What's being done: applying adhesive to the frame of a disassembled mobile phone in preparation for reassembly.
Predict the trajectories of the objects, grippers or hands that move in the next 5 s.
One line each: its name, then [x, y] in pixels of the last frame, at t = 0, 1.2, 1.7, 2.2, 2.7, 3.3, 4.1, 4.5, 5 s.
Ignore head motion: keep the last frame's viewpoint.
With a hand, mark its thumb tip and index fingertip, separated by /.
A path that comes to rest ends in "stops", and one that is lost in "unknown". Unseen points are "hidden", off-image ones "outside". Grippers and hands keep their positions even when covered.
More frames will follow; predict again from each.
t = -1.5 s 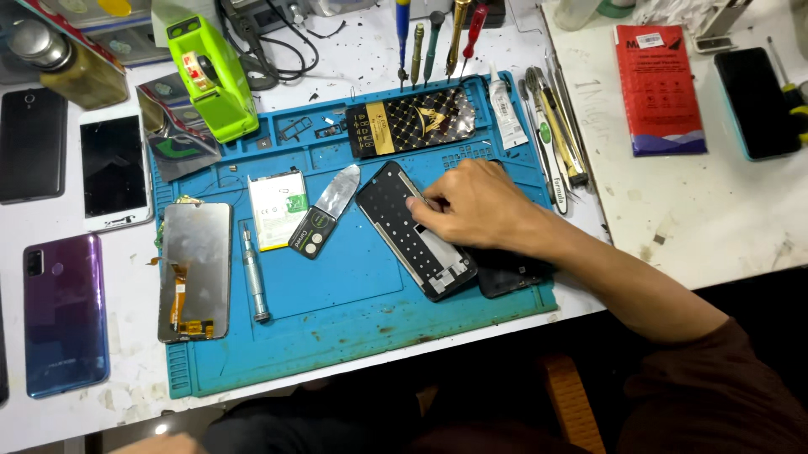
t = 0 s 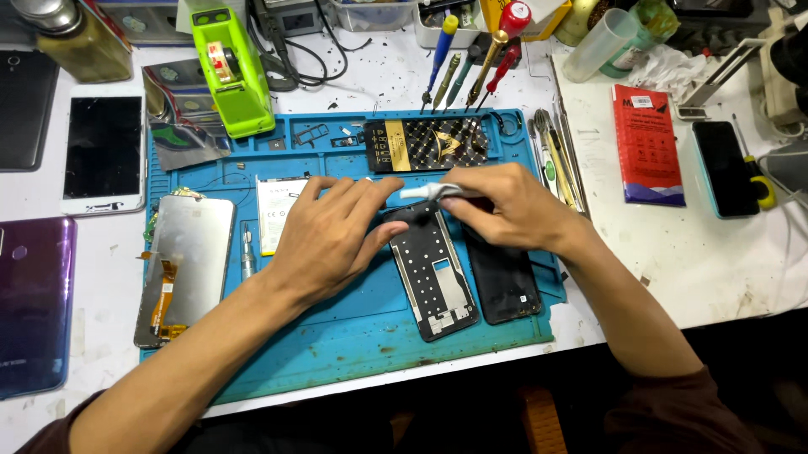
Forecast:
B-7000 glue tube: [451, 190] [429, 183] [418, 203] [413, 222] [411, 224] [412, 223] [400, 209] [391, 215] [391, 217]
left hand: [403, 223]/[401, 187] [348, 172]/[338, 186] [391, 215]/[392, 182] [397, 229]/[400, 205] [395, 232]/[401, 209] [396, 227]/[403, 208] [389, 210]/[387, 177] [401, 226]/[397, 219] [397, 229]/[394, 221]
right hand: [450, 195]/[452, 205] [429, 194]/[422, 177] [419, 216]/[415, 198] [412, 229]/[404, 212] [408, 232]/[402, 213] [409, 229]/[403, 215] [416, 223]/[403, 207] [409, 238]/[401, 227] [405, 244]/[399, 247]

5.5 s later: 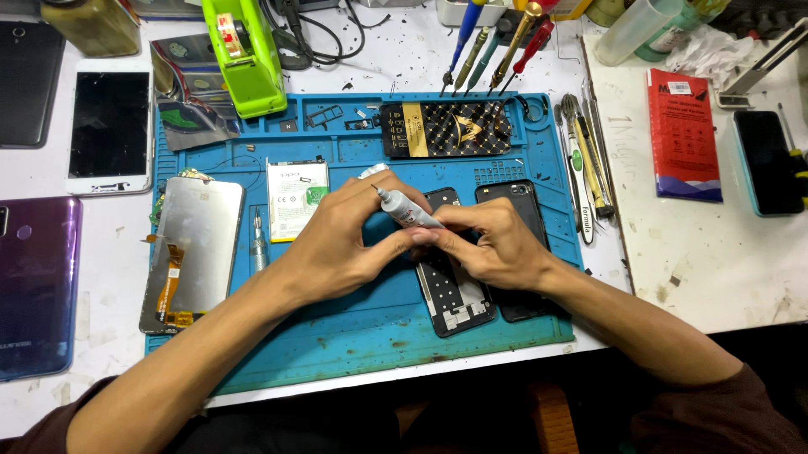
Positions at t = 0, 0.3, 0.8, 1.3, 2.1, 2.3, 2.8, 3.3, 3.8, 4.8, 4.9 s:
B-7000 glue tube: [408, 211] [386, 184] [391, 162] [361, 151] [349, 166] [350, 177] [362, 183] [367, 186] [368, 192] [347, 175] [351, 174]
black perforated phone frame: [448, 271] [448, 271] [449, 268] [452, 267] [447, 245] stops
left hand: [430, 232]/[423, 214] [402, 195]/[413, 194] [390, 176]/[402, 172] [365, 145]/[381, 154] [367, 160]/[385, 165] [368, 171]/[382, 166] [379, 181]/[392, 169] [383, 188]/[396, 173] [387, 186]/[400, 176] [341, 155]/[389, 159] [346, 154]/[389, 157]
right hand: [426, 232]/[427, 244] [432, 235]/[432, 203] [442, 225]/[458, 190] [448, 230]/[435, 190] [436, 213]/[455, 221] [437, 212]/[462, 221] [436, 214]/[463, 222] [437, 215]/[456, 221] stops

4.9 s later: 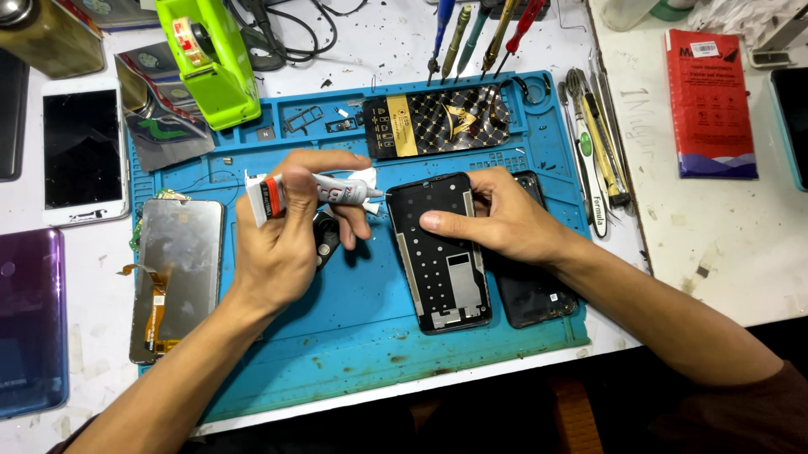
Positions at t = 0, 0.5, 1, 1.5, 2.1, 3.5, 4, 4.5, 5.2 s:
B-7000 glue tube: [316, 190] [317, 192] [323, 204] [329, 205] [329, 205] [322, 206] stops
left hand: [302, 173]/[362, 165] [359, 185]/[365, 179] [362, 196]/[367, 190] [364, 198]/[371, 191] [366, 198]/[372, 190] [361, 199]/[367, 197] [358, 193]/[362, 198] stops
right hand: [425, 221]/[445, 228] [424, 220]/[440, 225] [423, 222]/[430, 226] [423, 223]/[429, 225] [423, 222]/[422, 222] [424, 221]/[424, 222] [424, 221]/[423, 222] [424, 221]/[434, 226] [423, 221]/[430, 226]

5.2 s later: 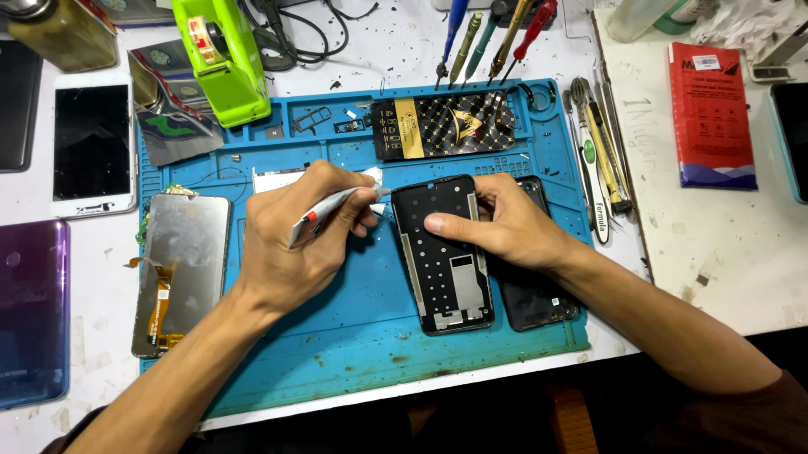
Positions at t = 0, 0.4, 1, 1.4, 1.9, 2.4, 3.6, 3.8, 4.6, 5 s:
B-7000 glue tube: [330, 206] [332, 207] [325, 205] [327, 207] [330, 209] [329, 211] [335, 221] [335, 220] [338, 223] [287, 187]
black perforated phone frame: [443, 255] [443, 255] [443, 255] [443, 255] [442, 254] [442, 254] [443, 251] [443, 250] [444, 251] [438, 237]
left hand: [368, 192]/[369, 197] [370, 192]/[371, 197] [365, 191]/[367, 197] [366, 192]/[366, 198] [365, 195]/[366, 200] [367, 201]/[368, 205] [371, 201]/[373, 210] [372, 201]/[374, 211] [376, 206]/[374, 217] [330, 171]/[321, 182]
right hand: [429, 223]/[436, 228] [430, 222]/[430, 224] [430, 223]/[435, 227] [430, 224]/[435, 227] [430, 223]/[431, 226] [430, 222]/[430, 224] [430, 238]/[424, 217] [430, 237]/[425, 217] [430, 239]/[427, 221] [434, 252]/[417, 222]

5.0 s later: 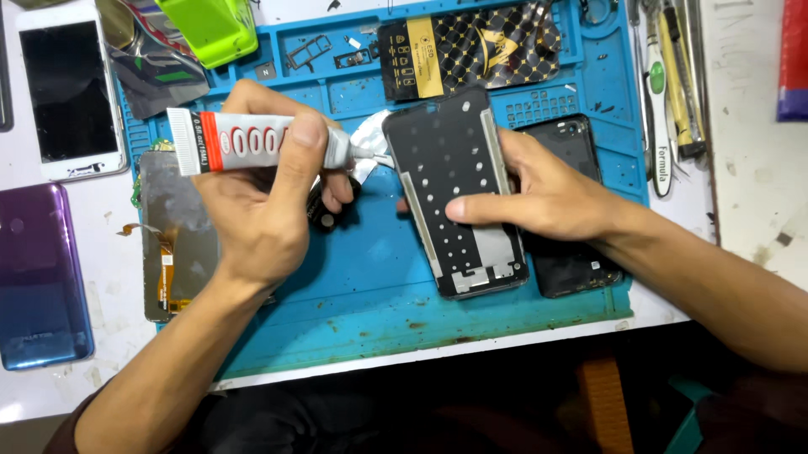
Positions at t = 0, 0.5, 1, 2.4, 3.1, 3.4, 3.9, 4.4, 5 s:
B-7000 glue tube: [263, 140] [322, 196] [333, 193] [326, 192] [322, 193] [318, 192] [314, 186] [276, 157] [351, 212]
black perforated phone frame: [456, 193] [485, 165] [476, 169] [472, 174] [472, 175] [470, 177] [470, 179] [485, 162] [491, 163]
left hand: [314, 117]/[307, 132] [369, 175]/[370, 155] [370, 169]/[377, 159] [365, 162]/[371, 160] [362, 160]/[368, 157] [360, 159]/[367, 153] [358, 156]/[360, 140] [324, 125]/[332, 131] [392, 191]/[399, 177]
right hand: [451, 212]/[432, 175] [572, 108]/[415, 117] [545, 113]/[413, 122] [536, 120]/[409, 130] [539, 121]/[412, 152] [538, 121]/[412, 166] [539, 123]/[408, 157] [564, 100]/[418, 122] [568, 100]/[427, 153]

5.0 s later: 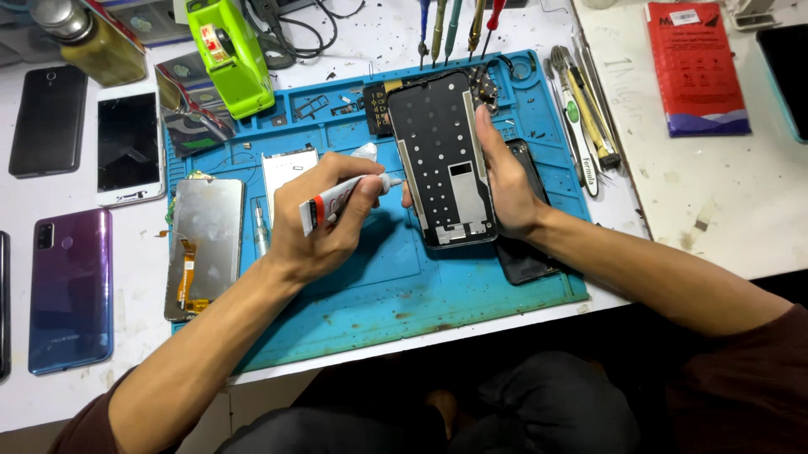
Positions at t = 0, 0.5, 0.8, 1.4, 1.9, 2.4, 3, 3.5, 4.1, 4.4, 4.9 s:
B-7000 glue tube: [342, 198] [344, 201] [348, 205] [348, 207] [344, 204] [324, 184] [314, 170] [311, 172] [325, 182] [335, 187] [334, 183]
black perforated phone frame: [443, 160] [443, 166] [441, 167] [442, 170] [441, 170] [438, 154] [439, 142] [437, 145] [444, 156] stops
left hand: [372, 180]/[377, 174] [376, 183]/[386, 177] [381, 183]/[391, 181] [382, 185]/[390, 178] [376, 183]/[383, 173] [358, 158]/[368, 153] [352, 142]/[359, 140] [348, 146]/[356, 145] [357, 155]/[367, 154] [368, 164]/[378, 161] [366, 162]/[374, 156]
right hand: [484, 108]/[398, 160] [486, 110]/[397, 155] [488, 130]/[410, 168] [495, 145]/[420, 175] [490, 141]/[415, 167] [480, 109]/[392, 149] [490, 91]/[394, 132] [482, 97]/[392, 138] [485, 120]/[407, 153] [484, 117]/[406, 155] [482, 110]/[403, 158]

